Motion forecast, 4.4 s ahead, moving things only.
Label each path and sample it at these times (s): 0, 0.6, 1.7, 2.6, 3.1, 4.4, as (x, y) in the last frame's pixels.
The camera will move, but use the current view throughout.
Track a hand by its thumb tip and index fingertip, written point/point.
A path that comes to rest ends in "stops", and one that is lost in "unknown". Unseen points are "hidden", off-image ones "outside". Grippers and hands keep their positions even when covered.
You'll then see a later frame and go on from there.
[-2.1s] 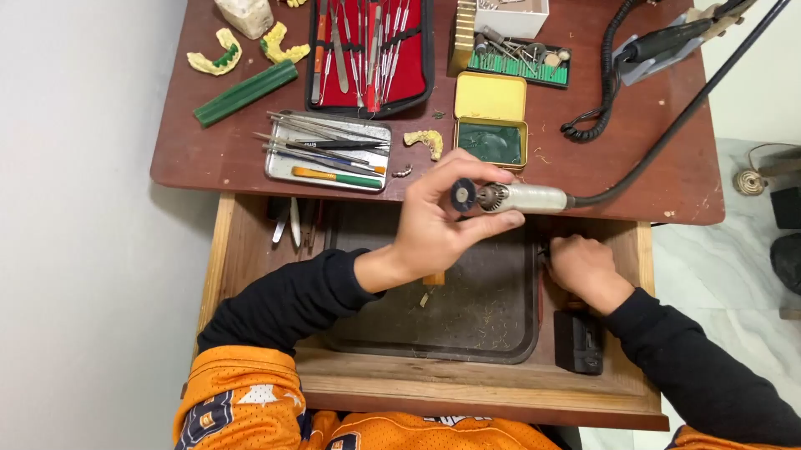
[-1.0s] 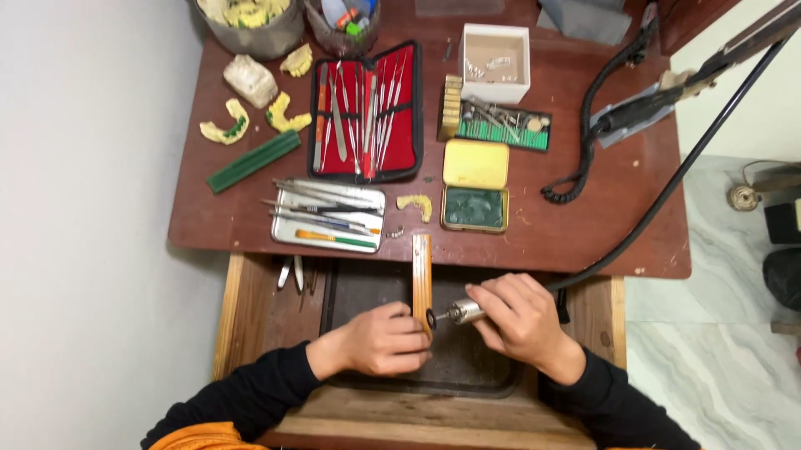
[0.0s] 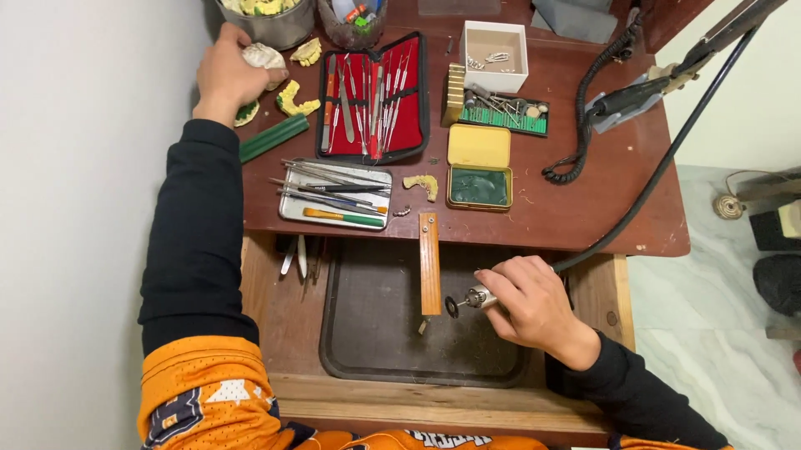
rotary handpiece with black disc: (482, 296) (519, 255) (510, 257) (508, 255) (535, 250) (515, 253)
off-white stone block: (264, 60) (434, 251) (446, 262) (443, 260) (361, 160) (272, 78)
left hand: (286, 71)/(247, 43) (439, 282)/(444, 216) (459, 289)/(455, 225) (457, 288)/(454, 226) (381, 179)/(334, 104) (401, 226)/(394, 220)
right hand: (494, 291)/(482, 276) (458, 291)/(528, 247) (464, 271)/(516, 253) (462, 267)/(516, 254) (500, 250)/(536, 236) (500, 257)/(503, 234)

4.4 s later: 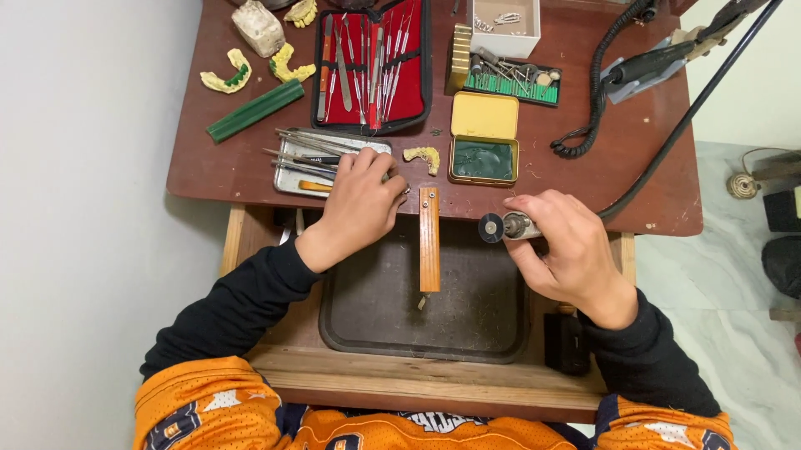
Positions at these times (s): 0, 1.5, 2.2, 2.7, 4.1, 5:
rotary handpiece with black disc: (521, 225) (536, 236) (534, 239) (534, 240) (518, 242) (521, 242)
small metal dental bridge: (405, 190) (466, 233) (482, 239) (483, 243) (471, 246) (469, 245)
left hand: (403, 198)/(396, 191) (466, 258)/(473, 217) (479, 262)/(477, 222) (478, 266)/(478, 229) (482, 255)/(467, 243) (475, 253)/(463, 238)
right hand: (504, 229)/(509, 205) (482, 261)/(507, 212) (477, 242)/(528, 235) (472, 247)/(525, 237) (469, 241)/(515, 242) (468, 240)/(519, 238)

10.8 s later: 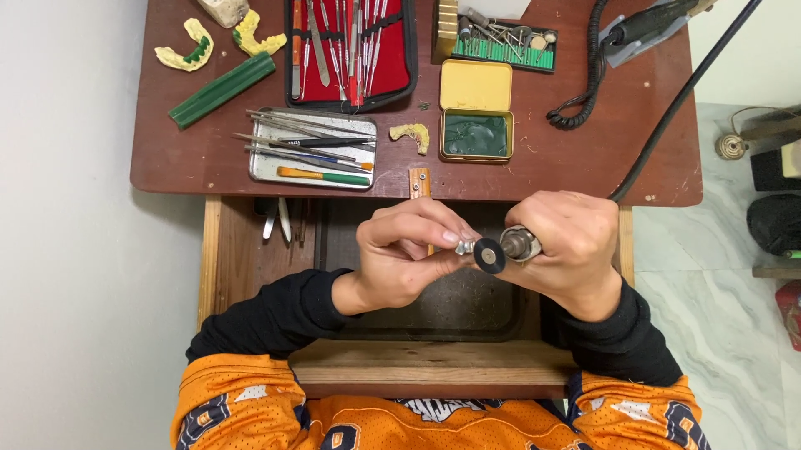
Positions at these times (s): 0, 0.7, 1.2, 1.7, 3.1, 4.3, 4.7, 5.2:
rotary handpiece with black disc: (521, 243) (516, 244) (514, 243) (511, 244) (519, 244) (539, 239) (539, 241) (521, 246)
left hand: (475, 259)/(459, 245) (476, 263)/(462, 253) (474, 260)/(462, 250) (473, 257)/(460, 242) (474, 264)/(461, 254) (451, 252)/(447, 239) (461, 252)/(460, 234) (464, 256)/(456, 247)
right hand: (481, 227)/(514, 239) (476, 231)/(514, 241) (477, 229)/(516, 240) (492, 227)/(512, 241) (477, 229)/(514, 240) (464, 238)/(534, 234) (468, 246)/(526, 239) (461, 252)/(511, 245)

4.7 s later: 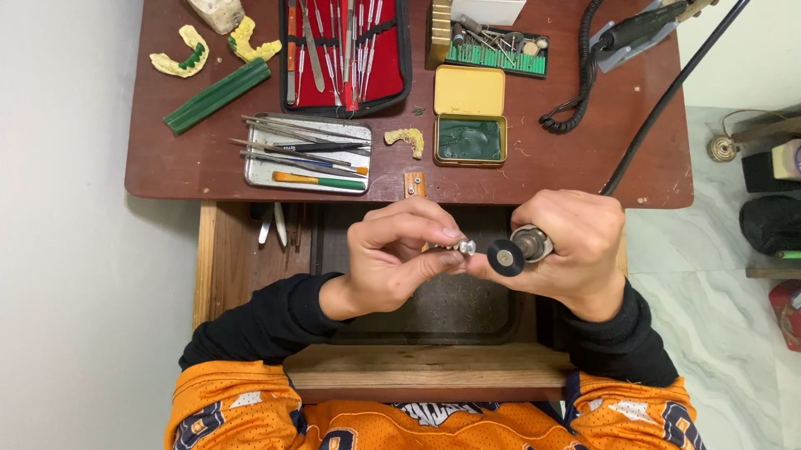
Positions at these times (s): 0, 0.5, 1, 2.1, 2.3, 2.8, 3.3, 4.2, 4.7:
rotary handpiece with black disc: (532, 243) (514, 248) (515, 243) (514, 239) (513, 240) (525, 239) (516, 243) stops
left hand: (456, 254)/(455, 236) (459, 258)/(451, 249) stops

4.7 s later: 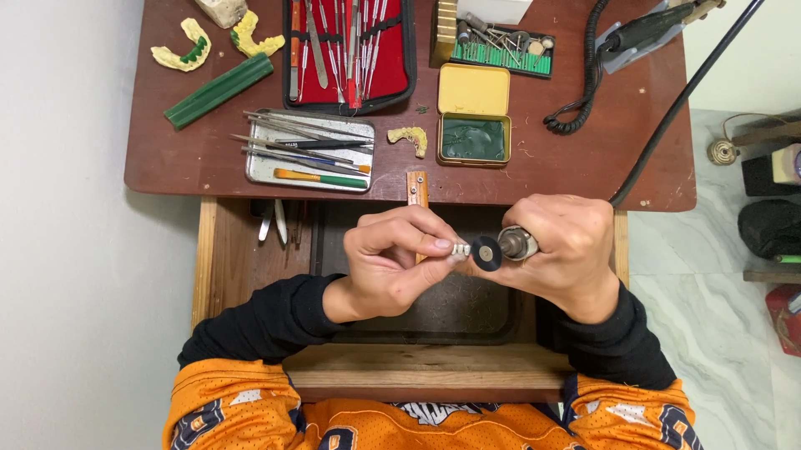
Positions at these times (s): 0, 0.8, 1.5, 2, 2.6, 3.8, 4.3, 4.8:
left hand: (462, 256)/(452, 253) (465, 262)/(453, 258) (465, 269)/(456, 266) (464, 259)/(456, 259) (461, 260)/(440, 254) (463, 269)/(443, 266) (461, 266)/(437, 259) (460, 265)/(437, 258)
right hand: (467, 239)/(516, 245) (470, 241)/(519, 245) (482, 227)/(518, 238) (474, 231)/(515, 240) stops

